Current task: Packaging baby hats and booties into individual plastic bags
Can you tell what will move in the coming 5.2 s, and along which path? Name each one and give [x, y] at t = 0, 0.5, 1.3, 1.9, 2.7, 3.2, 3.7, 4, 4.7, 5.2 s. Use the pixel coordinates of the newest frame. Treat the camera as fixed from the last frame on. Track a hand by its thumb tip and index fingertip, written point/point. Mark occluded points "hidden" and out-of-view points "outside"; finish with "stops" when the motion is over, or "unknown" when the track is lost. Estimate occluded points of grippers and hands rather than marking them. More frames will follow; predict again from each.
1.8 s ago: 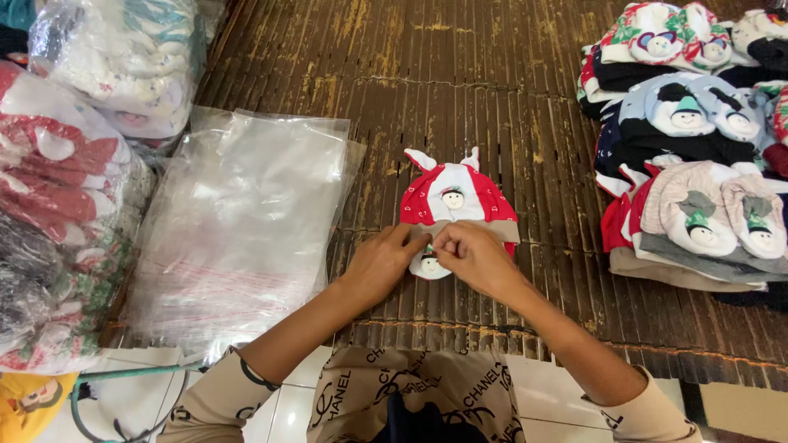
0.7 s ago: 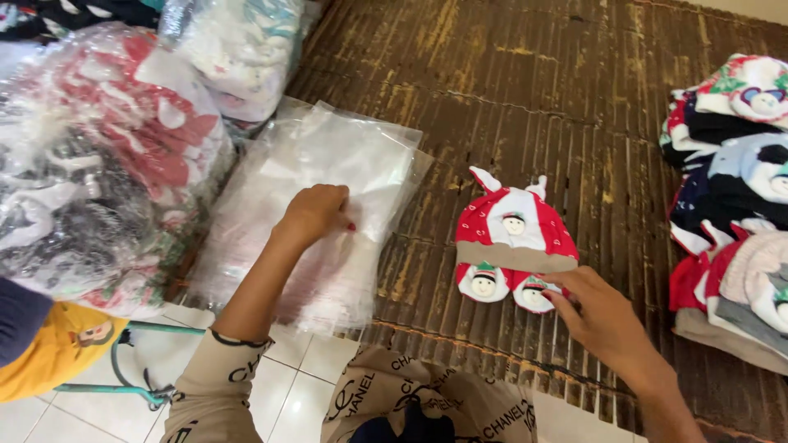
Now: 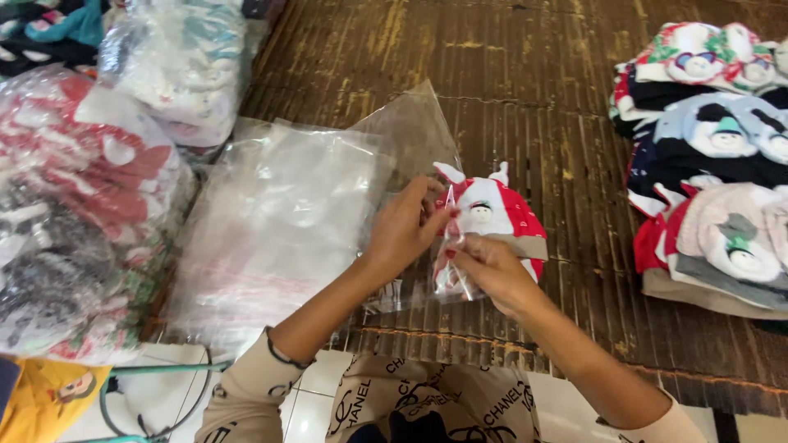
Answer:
red and white baby hat with booties: [490, 225] [490, 225] [490, 225] [489, 240] [532, 268] [514, 265] [592, 278] [551, 267] [525, 293] [537, 274]
clear plastic bag: [406, 191] [444, 196] [439, 175] [461, 129] [492, 207] [474, 203] [455, 199] [450, 210] [467, 200] [471, 201]
left hand: [453, 214]/[442, 192] [460, 284]/[470, 262] [416, 197]/[408, 193] [439, 159]/[436, 167] [521, 271]/[520, 260] [505, 246]/[518, 232] [473, 225]/[489, 218] [490, 253]/[499, 248] [484, 234]/[516, 207] [494, 249]/[525, 231]
right hand: [454, 252]/[445, 249] [489, 233]/[489, 248] [537, 231]/[548, 249] [525, 250]/[531, 230] [575, 290]/[560, 268] [498, 322]/[521, 287] [611, 324]/[614, 304] [577, 322]/[587, 295] [550, 327]/[548, 311] [550, 308]/[551, 288]

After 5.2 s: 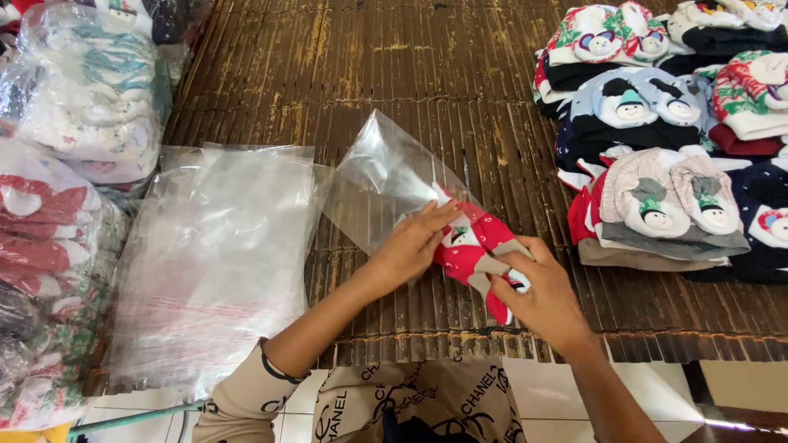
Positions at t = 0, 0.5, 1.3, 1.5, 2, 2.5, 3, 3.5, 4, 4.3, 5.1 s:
red and white baby hat with booties: [477, 252] [465, 263] [460, 252] [458, 254] [456, 260] [453, 241] [448, 229] [447, 219] [443, 217] [440, 211] [442, 226]
clear plastic bag: [396, 191] [404, 193] [409, 195] [410, 193] [440, 197] [446, 191] [441, 187] [436, 178] [433, 180] [433, 179] [427, 205]
left hand: [435, 236]/[461, 214] [454, 236]/[474, 212] [445, 272]/[455, 232] [439, 277]/[456, 230] [438, 316]/[434, 258] [430, 277]/[435, 243] [422, 281]/[431, 242] [422, 256]/[427, 240] [423, 258]/[432, 242] [416, 253]/[422, 233] [409, 221]/[403, 219]
right hand: [494, 283]/[492, 264] [468, 286]/[460, 272] [485, 256]/[512, 218] [480, 243]/[466, 214] [499, 287]/[485, 237] [483, 302]/[485, 250] [486, 277]/[495, 239] [496, 243]/[501, 232] [493, 233]/[498, 223] [498, 223]/[510, 217] [498, 195]/[483, 192]

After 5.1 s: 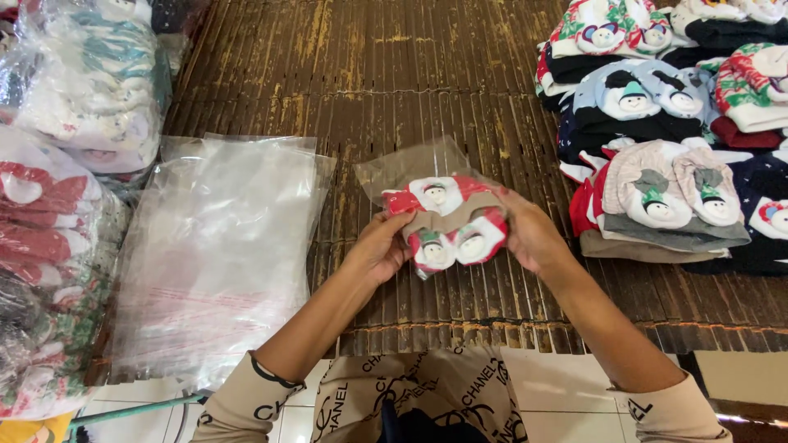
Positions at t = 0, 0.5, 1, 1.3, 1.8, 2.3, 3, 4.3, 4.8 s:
red and white baby hat with booties: [443, 218] [440, 214] [437, 223] [441, 230] [439, 231] [440, 223] [437, 235] [414, 194] [421, 193]
clear plastic bag: [428, 197] [425, 193] [430, 208] [434, 208] [433, 210] [431, 207] [431, 220] [420, 212] [429, 213]
left hand: [410, 213]/[404, 211] [413, 218]/[408, 216] [417, 241]/[379, 208] [419, 274]/[420, 235] [443, 294]/[455, 255] [446, 269]/[464, 239] [468, 282]/[488, 263] [465, 294]/[471, 259] [392, 253]/[389, 257]
right hand: [500, 186]/[485, 184] [501, 216]/[501, 180] [509, 254]/[503, 238] [510, 276]/[505, 233] [492, 282]/[485, 253] [441, 303]/[438, 265] [449, 294]/[444, 256] [442, 310]/[432, 281] [508, 219]/[503, 228]

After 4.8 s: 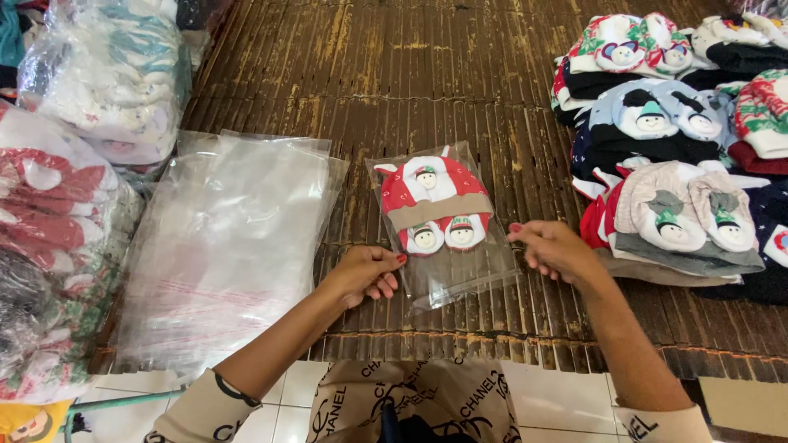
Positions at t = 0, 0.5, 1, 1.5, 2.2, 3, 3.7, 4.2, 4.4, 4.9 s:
red and white baby hat with booties: [433, 202] [435, 206] [440, 186] [431, 203] [426, 155] [404, 128] [398, 131] stops
clear plastic bag: [441, 221] [438, 225] [442, 190] [432, 203] [427, 154] [404, 128] [398, 131] stops
pale pink baby hat with grey brim: [685, 221] [685, 221] [685, 221] [685, 221] [685, 221] [685, 221] [681, 186] [618, 167] [433, 241] [428, 250]
pale pink snowman bootie: [721, 213] [721, 213] [721, 213] [721, 213] [721, 213] [721, 213] hidden hidden hidden [447, 241]
pale pink snowman bootie: [666, 214] [666, 214] [666, 214] [666, 214] [666, 214] [666, 214] hidden hidden hidden [412, 263]
left hand: [401, 260]/[397, 262] [382, 258]/[380, 258] [381, 217]/[383, 212] [378, 238]/[377, 241] [393, 171]/[373, 140] [383, 159]/[379, 128] [430, 241]/[445, 218] [436, 237]/[459, 238] [395, 207]/[412, 227] [397, 272]/[392, 211]
right hand: [519, 232]/[513, 241] [511, 244]/[508, 250] [514, 219]/[510, 218] [498, 236]/[494, 233] [478, 179]/[479, 159] [475, 187]/[469, 160] [698, 221]/[705, 182] [652, 180]/[660, 165] [424, 268]/[418, 241] [463, 256]/[474, 244]

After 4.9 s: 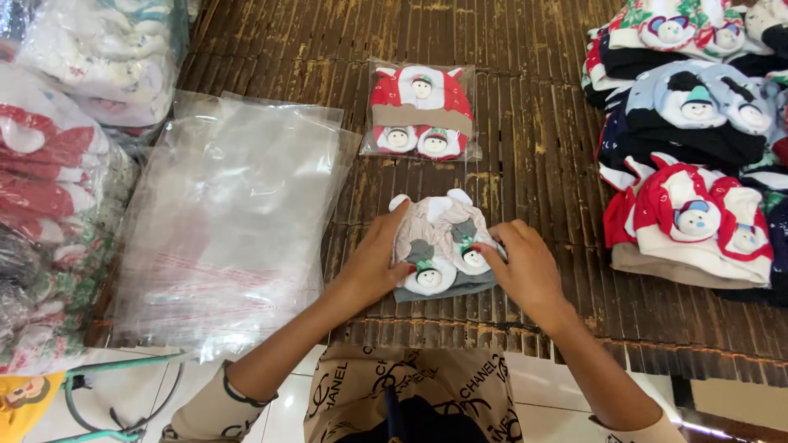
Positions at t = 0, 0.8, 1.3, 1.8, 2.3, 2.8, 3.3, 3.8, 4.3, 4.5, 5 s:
pale pink snowman bootie: [469, 240] [542, 192] [536, 232] stops
pale pink snowman bootie: [422, 255] [426, 256] [417, 264] [495, 238] [493, 244] [491, 250] [448, 266] [435, 289] [431, 284] [430, 297] [437, 307]
left hand: [409, 264]/[406, 200] [402, 250]/[403, 231] [387, 241]/[382, 219] [418, 283]/[419, 280] [409, 281]/[410, 275] [410, 275]/[407, 272] [418, 246]/[418, 244] [423, 286]/[414, 264] [406, 270]/[412, 263] [406, 275]/[415, 264] [411, 291]/[414, 270]
right hand: [477, 251]/[490, 239] [546, 217]/[546, 212] [415, 291]/[411, 259] [553, 213]/[521, 222] [528, 232]/[517, 226] [514, 241]/[501, 236] [456, 281]/[454, 269] [438, 302]/[432, 281] [442, 293]/[435, 278] [426, 306]/[426, 300] [437, 333]/[433, 305]

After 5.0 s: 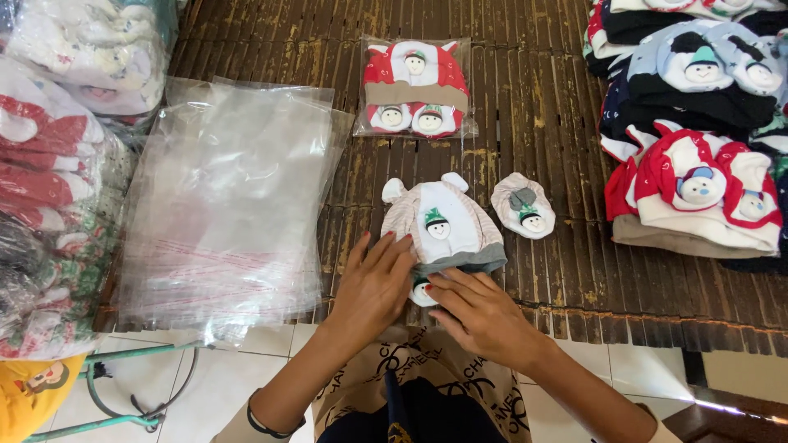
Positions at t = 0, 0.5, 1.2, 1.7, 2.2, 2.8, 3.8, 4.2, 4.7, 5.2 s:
pale pink baby hat with grey brim: [441, 225] [441, 229] [442, 221] [446, 224] [447, 224] [449, 226] [437, 216] [440, 214] [446, 212] [444, 201]
pale pink snowman bootie: [523, 206] [517, 208] [464, 266] [480, 268] [476, 273] [486, 278] [473, 264] [476, 257] stops
pale pink snowman bootie: [425, 289] [444, 293] [444, 293] [444, 293] [444, 293] [444, 293] [444, 293] [444, 293] [416, 265] [410, 258]
left hand: [407, 276]/[408, 254] [448, 262]/[450, 256] [452, 236]/[458, 226] [447, 262]/[468, 235] [435, 260]/[463, 224] [454, 274]/[466, 244] [443, 283]/[459, 239] [409, 274]/[421, 227] [398, 258]/[422, 225] [393, 257]/[420, 216]
right hand: [434, 317]/[429, 289] [527, 231]/[516, 220] [463, 307]/[446, 283] [472, 278]/[464, 264] [476, 286]/[468, 273] [487, 294]/[476, 287] [466, 277]/[467, 275] [445, 292]/[438, 278] [416, 280]/[422, 263] [426, 266]/[416, 254]

